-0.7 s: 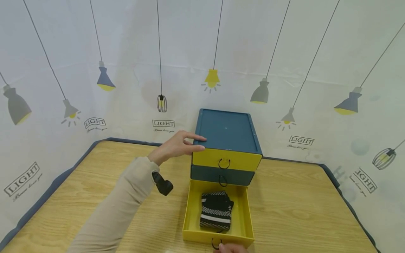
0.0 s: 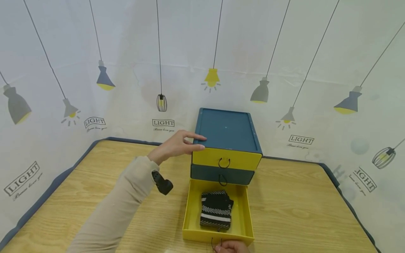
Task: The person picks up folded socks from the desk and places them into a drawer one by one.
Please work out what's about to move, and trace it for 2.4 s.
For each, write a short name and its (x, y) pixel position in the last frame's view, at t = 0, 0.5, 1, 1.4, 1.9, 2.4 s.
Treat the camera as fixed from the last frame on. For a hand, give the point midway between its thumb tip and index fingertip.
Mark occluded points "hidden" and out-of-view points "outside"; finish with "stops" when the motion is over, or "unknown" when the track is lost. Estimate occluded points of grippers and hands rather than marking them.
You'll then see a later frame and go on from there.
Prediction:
yellow drawer with black loop handle: (218, 234) (220, 226) (219, 205) (218, 191) (218, 188) (218, 187)
right hand: (213, 244) (216, 234) (215, 209) (216, 194) stops

